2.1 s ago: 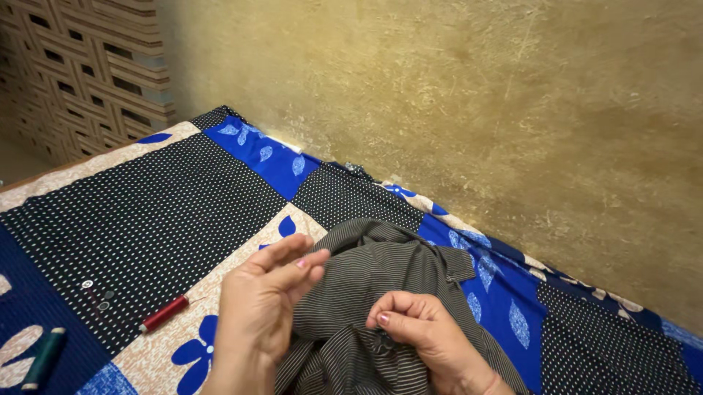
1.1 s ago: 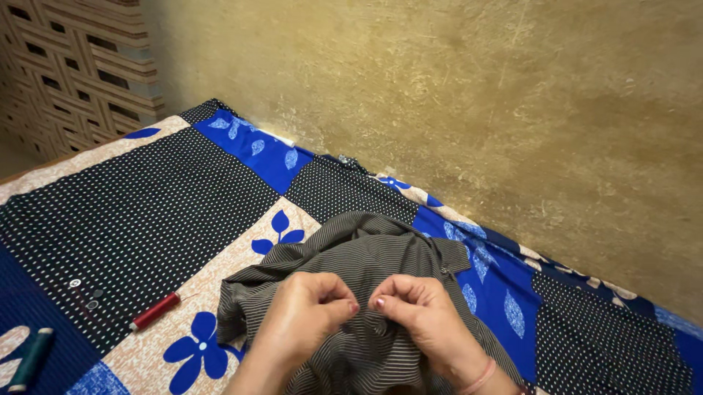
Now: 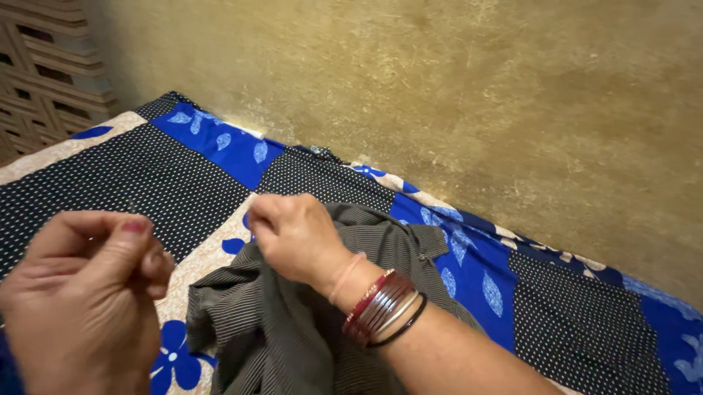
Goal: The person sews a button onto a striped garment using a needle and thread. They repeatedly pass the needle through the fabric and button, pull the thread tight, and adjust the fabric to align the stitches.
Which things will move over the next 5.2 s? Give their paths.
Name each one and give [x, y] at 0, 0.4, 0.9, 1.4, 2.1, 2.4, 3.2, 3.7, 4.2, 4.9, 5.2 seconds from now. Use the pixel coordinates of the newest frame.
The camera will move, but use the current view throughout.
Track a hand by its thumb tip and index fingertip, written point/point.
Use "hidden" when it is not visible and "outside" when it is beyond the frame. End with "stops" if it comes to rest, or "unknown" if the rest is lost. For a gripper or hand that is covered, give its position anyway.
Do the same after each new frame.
dark striped shirt: [319, 302] [317, 302] [325, 297] stops
sewing needle with thread: [133, 211] hidden hidden hidden [315, 271] [316, 272] hidden hidden hidden hidden [328, 265]
dark button: [352, 285] [351, 269] [349, 250] [349, 248] [324, 262] [324, 262] hidden hidden hidden hidden hidden
left hand: [132, 219]/[131, 230] [72, 230]/[67, 217] outside [171, 251]/[178, 249] [306, 270]/[311, 263] [308, 273]/[311, 263] [304, 277]/[306, 268] [304, 271]/[308, 275] [333, 284]/[334, 269] [323, 269]/[324, 270] [319, 265]/[326, 265]
right hand: [253, 217]/[253, 220] [299, 228]/[301, 227] [358, 251]/[358, 249] [359, 249]/[357, 241] [340, 259]/[334, 256] [338, 261]/[332, 259] [326, 267]/[319, 264] [317, 272]/[312, 264] [336, 260]/[333, 253] [331, 267]/[331, 256] [332, 267]/[333, 255]

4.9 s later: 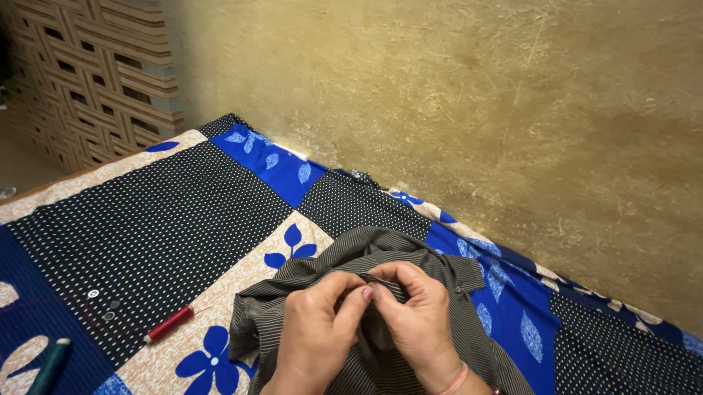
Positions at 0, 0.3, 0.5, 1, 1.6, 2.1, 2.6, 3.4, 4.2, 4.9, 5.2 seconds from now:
sewing needle with thread: hidden [371, 284] [371, 282] [368, 277] [374, 271] [365, 295] [275, 263] hidden [326, 333] hidden hidden
dark button: hidden hidden [368, 279] [368, 279] [369, 294] [369, 309] hidden hidden [387, 311] [391, 310] [387, 321]
left hand: [366, 287]/[367, 289] [364, 283]/[369, 284] [368, 293]/[368, 287] [359, 289]/[353, 298] [361, 288]/[365, 296] [355, 293]/[359, 287] [276, 250]/[274, 238] [254, 257]/[253, 236] [326, 287]/[331, 296] [320, 282]/[325, 274] [366, 307]/[372, 299]
right hand: [372, 286]/[372, 276] [373, 286]/[374, 275] [376, 285]/[376, 275] [379, 287]/[378, 276] [376, 295]/[375, 287] [377, 306]/[373, 299] [387, 319]/[382, 318] [403, 323]/[394, 331] [397, 314]/[380, 300] [402, 305]/[397, 306] [398, 306]/[396, 315]

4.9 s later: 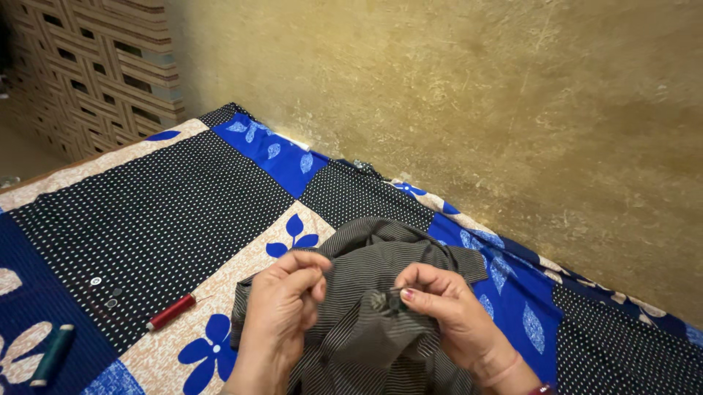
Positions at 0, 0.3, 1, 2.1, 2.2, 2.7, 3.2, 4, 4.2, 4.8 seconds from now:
dark striped shirt: [368, 307] [371, 307] [371, 308] [378, 310] [378, 310] [378, 310] [378, 310] [378, 310] [372, 312] [308, 310]
sewing needle with thread: hidden hidden hidden hidden hidden [384, 301] [264, 267] [289, 247] [312, 254] [332, 252]
dark button: [393, 298] [389, 310] [386, 318] [453, 345] [453, 345] [453, 345] [453, 345] [453, 345] [428, 372] hidden
left hand: [321, 271]/[327, 263] [368, 296]/[373, 288] [308, 265]/[317, 251] [308, 307]/[310, 293] [310, 320]/[311, 300] [381, 296]/[382, 297] [254, 268]/[253, 267] [280, 246]/[276, 249] [308, 253]/[302, 260] [329, 258]/[328, 254]
right hand: [404, 294]/[399, 296] [401, 295]/[398, 305] [399, 321]/[393, 314] [477, 250]/[475, 256] [472, 252]/[470, 260] [423, 273]/[424, 284] [453, 264]/[454, 274] [433, 371]/[425, 349] [429, 377]/[429, 364] [380, 344]/[374, 336]

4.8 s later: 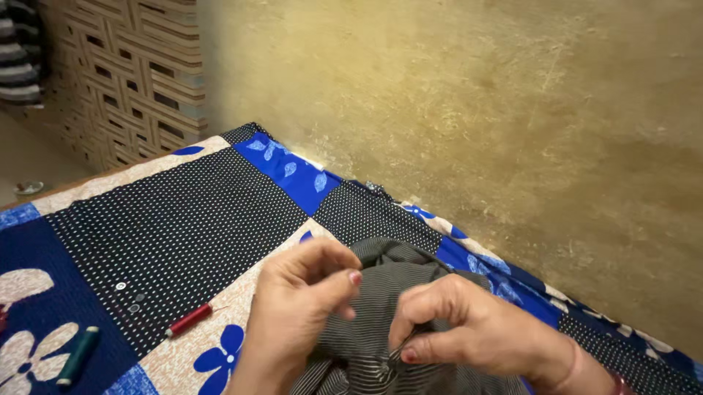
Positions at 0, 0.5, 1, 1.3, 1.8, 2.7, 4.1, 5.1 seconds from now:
dark striped shirt: [379, 318] [406, 322] [423, 316] [423, 318] [424, 322] [414, 322] [410, 322] [407, 324]
sewing needle with thread: [361, 271] [415, 313] [417, 297] [418, 300] [414, 302] [409, 305] [401, 307] [408, 304]
dark button: [393, 360] hidden hidden hidden hidden [447, 294] stops
left hand: [358, 277]/[358, 273] [403, 315]/[413, 314] [402, 304]/[412, 301] [400, 305]/[410, 302] [403, 314]/[411, 309] [395, 310]/[401, 304] [389, 307]/[395, 302] [387, 307]/[400, 301]
right hand: [407, 362]/[400, 354] [430, 296]/[419, 286] [445, 301]/[437, 291] [446, 303]/[438, 293] [433, 304]/[431, 288] [427, 306]/[419, 292] [420, 309]/[415, 297] [420, 309]/[414, 298]

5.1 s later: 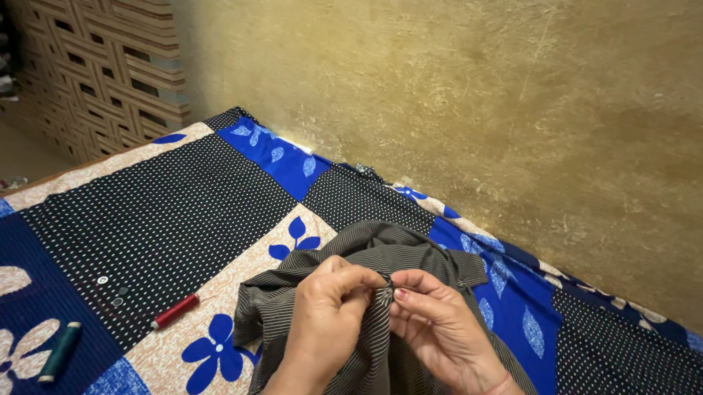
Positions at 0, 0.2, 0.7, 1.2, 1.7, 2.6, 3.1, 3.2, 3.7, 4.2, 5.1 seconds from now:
dark striped shirt: [376, 309] [375, 316] [378, 318] [381, 327] [380, 326] [384, 324] [388, 322] [386, 323] [377, 323] [380, 324] [373, 321]
sewing needle with thread: [388, 286] [381, 288] [366, 293] [369, 295] [372, 297] [388, 294] hidden hidden hidden hidden [283, 234]
dark button: [390, 282] [379, 279] [380, 287] [380, 295] [380, 304] hidden hidden hidden [388, 299] [385, 301] [400, 299]
left hand: [367, 291]/[379, 284] [362, 290]/[364, 283] [357, 296]/[365, 285] [359, 299]/[353, 278] [369, 300]/[364, 283] [380, 296]/[380, 289] [379, 299]/[382, 301] [382, 298]/[385, 300] [336, 274]/[337, 249] [378, 312]/[370, 308] [268, 234]/[281, 230]
right hand: [402, 291]/[396, 280] [397, 288]/[390, 278] [381, 297]/[379, 289] [367, 301]/[350, 255] [385, 307]/[379, 302] [391, 292]/[389, 298] [375, 301]/[379, 306] [375, 303]/[379, 310] [395, 293]/[396, 295] [395, 289]/[397, 295] [407, 295]/[407, 298]

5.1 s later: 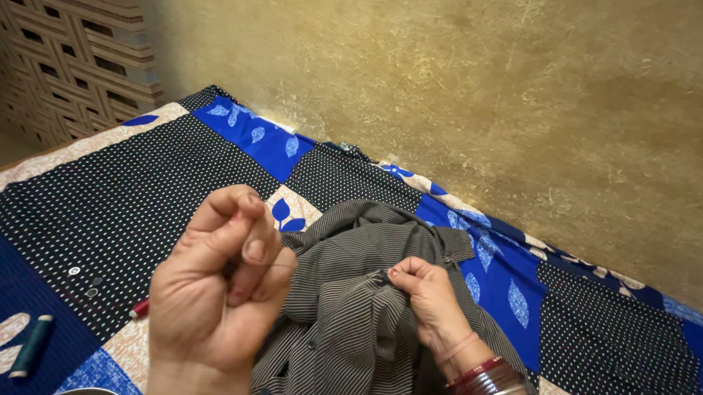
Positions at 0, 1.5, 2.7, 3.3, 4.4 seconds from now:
dark striped shirt: [357, 298] [356, 300] [354, 302] [372, 289] [374, 276]
sewing needle with thread: [248, 208] [176, 216] [273, 213] hidden hidden
dark button: [383, 275] [410, 280] hidden [437, 298] [413, 340]
left hand: [232, 210]/[246, 205] [184, 227]/[170, 206] [272, 222]/[278, 221] [368, 275]/[373, 276] [384, 293]/[390, 294]
right hand: [390, 272]/[389, 275] [423, 252]/[427, 261] [333, 287]/[318, 276] [444, 318]/[428, 296] [429, 340]/[417, 334]

